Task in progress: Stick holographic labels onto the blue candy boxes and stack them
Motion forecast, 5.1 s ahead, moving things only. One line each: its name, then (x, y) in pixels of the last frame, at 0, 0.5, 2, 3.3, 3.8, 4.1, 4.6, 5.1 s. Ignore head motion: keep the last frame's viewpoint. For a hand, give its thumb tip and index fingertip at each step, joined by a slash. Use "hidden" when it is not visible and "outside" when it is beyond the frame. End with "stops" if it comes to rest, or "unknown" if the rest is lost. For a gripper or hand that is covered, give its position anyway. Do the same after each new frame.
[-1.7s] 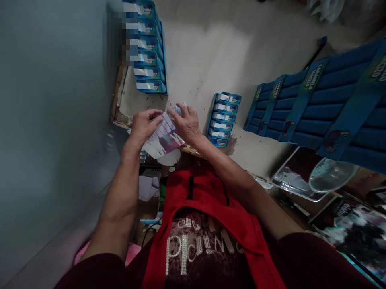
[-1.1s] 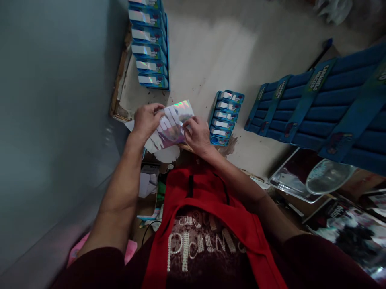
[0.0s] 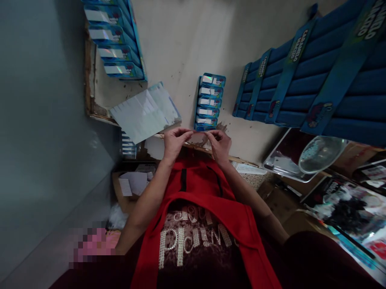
holographic label sheet: (145, 112) (145, 112) (145, 112) (145, 112) (145, 112) (145, 112) (149, 112) (144, 126)
pack of six blue candy boxes: (209, 102) (209, 102) outside outside stops
pack of six blue candy boxes: (341, 76) (341, 76) (341, 76) (370, 61) (272, 32) (215, 78) (213, 92) (213, 92)
holographic label strip: (200, 132) (199, 130) (80, 47) stops
left hand: (195, 132)/(190, 132) (195, 128)/(192, 128) outside unknown

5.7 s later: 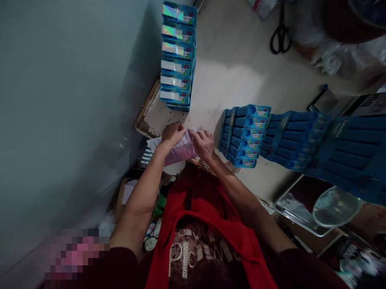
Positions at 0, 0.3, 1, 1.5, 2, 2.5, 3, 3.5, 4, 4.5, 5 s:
holographic label sheet: (177, 149) (180, 151) (180, 147) (180, 135) (177, 135) stops
holographic label strip: hidden hidden hidden (200, 157) (230, 151) (252, 112) stops
holographic label strip: hidden hidden hidden hidden hidden (264, 126) (259, 122) (274, 121) (267, 129) (251, 123) (249, 122)
left hand: (185, 132)/(184, 132) (186, 132)/(183, 133) (185, 133)/(184, 133) (186, 123)/(182, 122) (227, 143)/(218, 142) (248, 105)/(238, 108) (248, 104)/(236, 108) (231, 106)/(222, 105) (264, 125)/(247, 129) (242, 119)/(235, 124) (244, 119)/(232, 125)
right hand: (193, 137)/(190, 132) (191, 137)/(189, 131) (191, 138)/(190, 136) (200, 153)/(204, 156) (238, 155)/(240, 156) (256, 107)/(261, 113) (255, 107)/(259, 109) (267, 102)/(274, 107) (266, 117)/(271, 114) (254, 113)/(263, 111) (253, 113)/(259, 113)

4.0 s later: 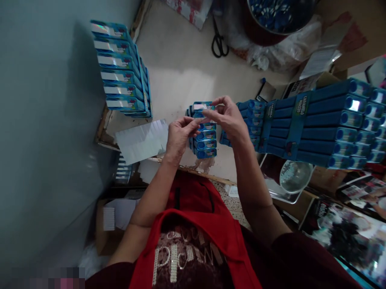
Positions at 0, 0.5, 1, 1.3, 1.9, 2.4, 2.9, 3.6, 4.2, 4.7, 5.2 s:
holographic label sheet: (142, 141) (142, 141) (142, 141) (142, 141) (142, 141) (142, 141) (142, 141) (142, 141) (147, 141) (149, 149) (148, 151)
left hand: (205, 116)/(197, 123) (193, 115)/(189, 120) (195, 115)/(188, 121) (198, 118)/(190, 122) (192, 98)/(186, 105) (198, 99)/(190, 106) (173, 125)/(171, 126) (90, 108)/(91, 112) (154, 136)/(150, 127) (157, 130)/(158, 132) (157, 133)/(156, 136)
right hand: (201, 109)/(211, 107) (202, 108)/(210, 106) (202, 108)/(207, 108) (205, 111)/(213, 109) (211, 108)/(210, 101) (207, 105)/(211, 94) (209, 124)/(207, 116) (129, 106)/(124, 87) (166, 153)/(161, 143) (167, 140)/(164, 129) (167, 140)/(166, 137)

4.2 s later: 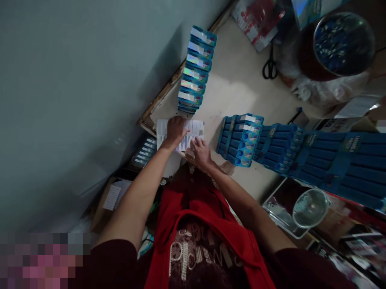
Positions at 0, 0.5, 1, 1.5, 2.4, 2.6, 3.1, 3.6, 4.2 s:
holographic label sheet: (180, 135) (180, 143) (179, 144) (179, 139) stops
holographic label strip: hidden hidden hidden (206, 148) (246, 144) (248, 139) stops
left hand: (189, 132)/(188, 123) (193, 128)/(192, 129) (192, 130)/(189, 133) (194, 125)/(193, 124) (242, 141)/(231, 142) (246, 135)/(238, 136) (245, 134)/(235, 135) (240, 135)/(227, 133) (169, 142)/(159, 140)
right hand: (194, 150)/(191, 141) (200, 139)/(199, 129) (201, 140)/(199, 136) (206, 147)/(206, 148) (247, 144)/(249, 149) (249, 137)/(252, 141) (249, 137)/(251, 140) (249, 136)/(260, 137) (241, 148)/(245, 150)

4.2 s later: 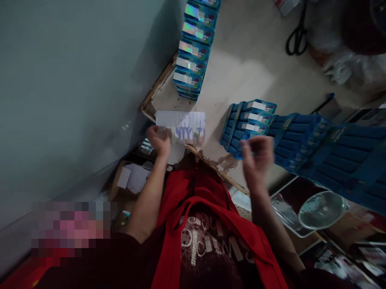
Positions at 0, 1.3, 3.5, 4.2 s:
holographic label sheet: (180, 127) (182, 134) (249, 203) (246, 200)
left hand: (170, 130)/(160, 128) (164, 137)/(156, 132) (238, 187)/(235, 185) (232, 180)/(225, 178)
right hand: (242, 141)/(247, 143) (195, 131)/(205, 118) (258, 187)/(254, 187) (261, 185)/(259, 184)

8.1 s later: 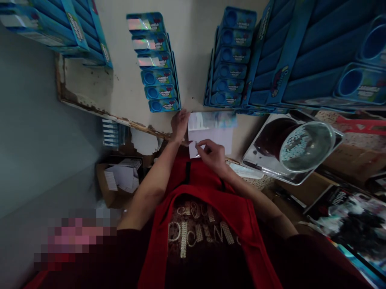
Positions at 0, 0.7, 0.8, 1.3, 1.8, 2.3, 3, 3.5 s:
holographic label strip: (194, 148) (183, 133) (182, 131) (155, 92) (151, 79) (155, 79) (144, 76) (144, 76)
holographic label strip: hidden hidden hidden hidden hidden hidden (159, 94) (149, 96)
left hand: (188, 114)/(187, 114) (178, 126)/(177, 129) (175, 125)/(174, 128) (144, 86)/(145, 94) (141, 71)/(142, 80) (148, 70)/(152, 84) (155, 92)/(156, 99) (139, 95)/(135, 103)
right hand: (196, 145)/(196, 146) (186, 134)/(192, 135) (184, 132)/(191, 132) (162, 88)/(168, 93) (161, 75)/(164, 79) (163, 78)/(174, 79) (143, 70)/(166, 83) (158, 91)/(174, 91)

